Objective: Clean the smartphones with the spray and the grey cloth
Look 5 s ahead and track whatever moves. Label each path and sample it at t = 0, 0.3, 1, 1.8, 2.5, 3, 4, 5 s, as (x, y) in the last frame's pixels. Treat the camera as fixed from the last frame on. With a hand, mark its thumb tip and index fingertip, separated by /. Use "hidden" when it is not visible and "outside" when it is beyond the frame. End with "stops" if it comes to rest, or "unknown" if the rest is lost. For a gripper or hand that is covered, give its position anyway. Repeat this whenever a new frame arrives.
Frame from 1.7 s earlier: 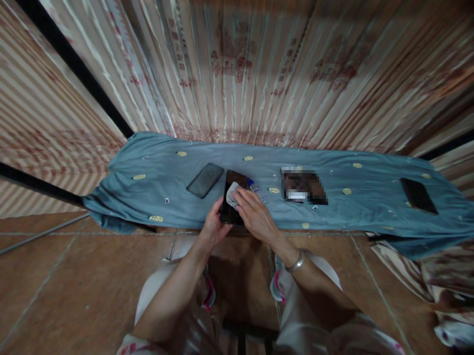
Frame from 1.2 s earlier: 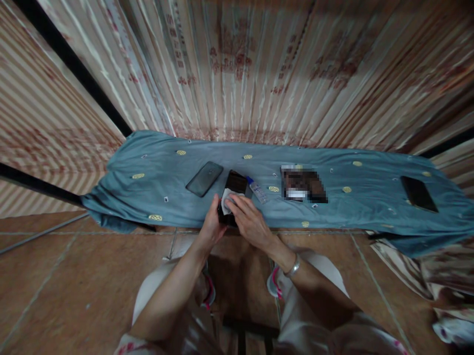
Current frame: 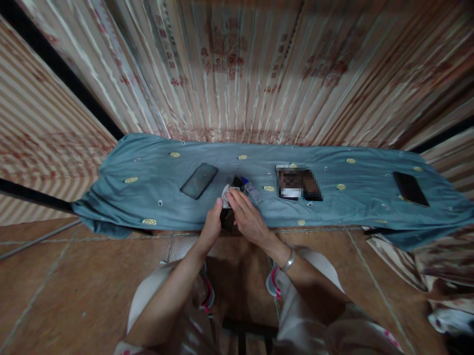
black smartphone: (234, 204) (235, 205) (228, 203) (223, 196) (228, 197) (229, 208) (227, 197) (218, 198)
grey cloth: (227, 195) (238, 183) (239, 184) (223, 201) (219, 202) (229, 192) (244, 188) (227, 215)
right hand: (239, 213)/(227, 192) (246, 199)/(239, 178) (244, 197)/(240, 179) (226, 217)/(220, 197) (226, 220)/(215, 204) (238, 204)/(226, 188) (246, 191)/(238, 187) (224, 209)/(224, 215)

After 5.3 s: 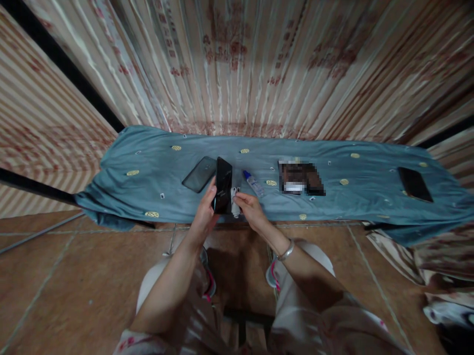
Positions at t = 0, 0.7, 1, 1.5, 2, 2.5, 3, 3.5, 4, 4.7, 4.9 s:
black smartphone: (223, 186) (217, 185) (214, 184) (210, 184) (209, 183) (218, 184) (225, 188) (229, 195) (238, 206) (229, 189) (226, 185)
grey cloth: (236, 203) (233, 208) (231, 210) (228, 209) (227, 206) (229, 200) (228, 197) (226, 196) (238, 184) (237, 185) (230, 193)
left hand: (217, 185)/(221, 174) (216, 185)/(208, 170) (218, 189)/(206, 173) (218, 189)/(210, 178) (218, 187)/(207, 179) (229, 190)/(218, 180) (226, 187)/(226, 187) (223, 187)/(229, 192) (235, 192)/(241, 194) (220, 182)/(229, 182) (217, 180)/(227, 180)

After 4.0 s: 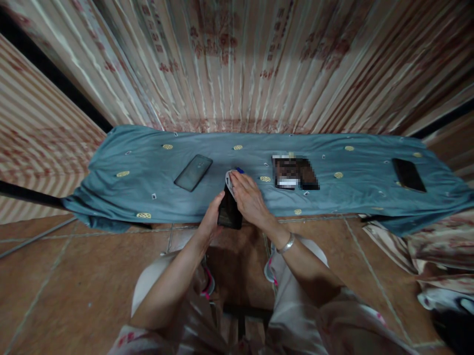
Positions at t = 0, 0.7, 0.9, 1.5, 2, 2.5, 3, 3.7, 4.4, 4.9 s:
black smartphone: (230, 204) (221, 187) (217, 183) (232, 189) (239, 197) (236, 194) (231, 192) (219, 186) (214, 185) (215, 187)
grey cloth: (230, 181) (229, 183) (221, 191) (230, 185) (242, 176) (243, 176) (239, 178) (227, 192) (220, 202) (212, 202)
left hand: (226, 190)/(234, 192) (211, 181)/(221, 181) (208, 178)/(219, 178) (224, 183)/(232, 182) (239, 187)/(244, 186) (231, 186)/(240, 185) (223, 184)/(233, 183) (209, 180)/(215, 178) (202, 179)/(221, 177) (203, 180)/(222, 180)
right hand: (235, 189)/(227, 174) (235, 192)/(226, 178) (230, 201)/(219, 186) (235, 196)/(226, 179) (247, 184)/(240, 167) (248, 183)/(241, 168) (245, 187)/(238, 172) (236, 202)/(225, 188) (226, 216)/(218, 197) (212, 226)/(208, 203)

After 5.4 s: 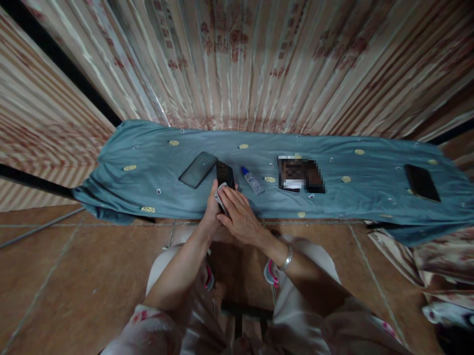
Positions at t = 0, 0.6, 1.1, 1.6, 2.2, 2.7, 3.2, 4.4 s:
black smartphone: (225, 185) (228, 183) (235, 192) (235, 193) (235, 194) (225, 188) (226, 186) (219, 184)
grey cloth: (220, 195) (223, 193) (235, 180) (240, 177) (242, 176) (235, 181) (234, 181) (231, 188)
left hand: (217, 179)/(231, 185) (217, 180)/(236, 186) (231, 182)/(241, 178) unknown
right hand: (217, 215)/(216, 191) (220, 213)/(219, 189) (232, 196)/(232, 176) (240, 188)/(240, 169) (240, 187)/(240, 171) (233, 194)/(232, 177) (235, 191)/(232, 175) (232, 198)/(228, 182)

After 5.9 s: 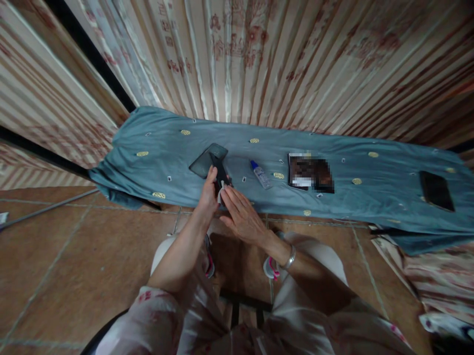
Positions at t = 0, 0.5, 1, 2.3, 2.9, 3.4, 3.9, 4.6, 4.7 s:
black smartphone: hidden (227, 174) (240, 189) (243, 182) (234, 181) (234, 180) (237, 182) (228, 176) (228, 176)
grey cloth: (221, 194) (227, 188) (244, 173) (248, 168) (244, 170) (235, 176) (247, 168) (236, 183) (235, 185)
right hand: (220, 217)/(218, 191) (226, 203)/(223, 183) (248, 185)/(242, 167) (248, 179)/(247, 161) (243, 183)/(241, 166) (233, 193)/(228, 175) (246, 178)/(247, 161) (238, 184)/(234, 173) (237, 185)/(233, 175)

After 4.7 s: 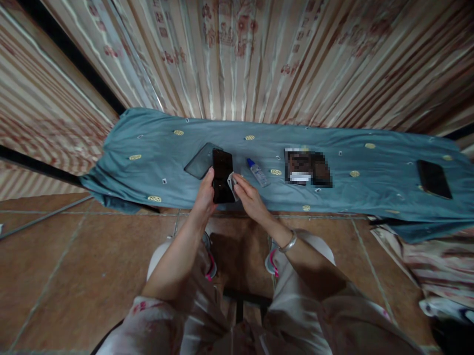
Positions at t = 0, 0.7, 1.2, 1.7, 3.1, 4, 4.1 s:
black smartphone: (224, 177) (225, 177) (227, 177) (226, 178) (238, 182) (248, 191) (249, 191)
grey cloth: (232, 184) (242, 194) (246, 192) (246, 192) (242, 177) (250, 162) (250, 163)
left hand: (213, 166)/(224, 165) (215, 166)/(223, 166) (218, 169)/(218, 163) (216, 171)/(212, 163) (242, 186)/(241, 176) (252, 195)/(255, 185) (252, 194)/(256, 186)
right hand: (233, 184)/(229, 174) (236, 188)/(237, 183) (242, 184)/(241, 181) (242, 183)/(242, 181) (244, 187)/(235, 169) (254, 174)/(246, 158) (253, 175)/(246, 157)

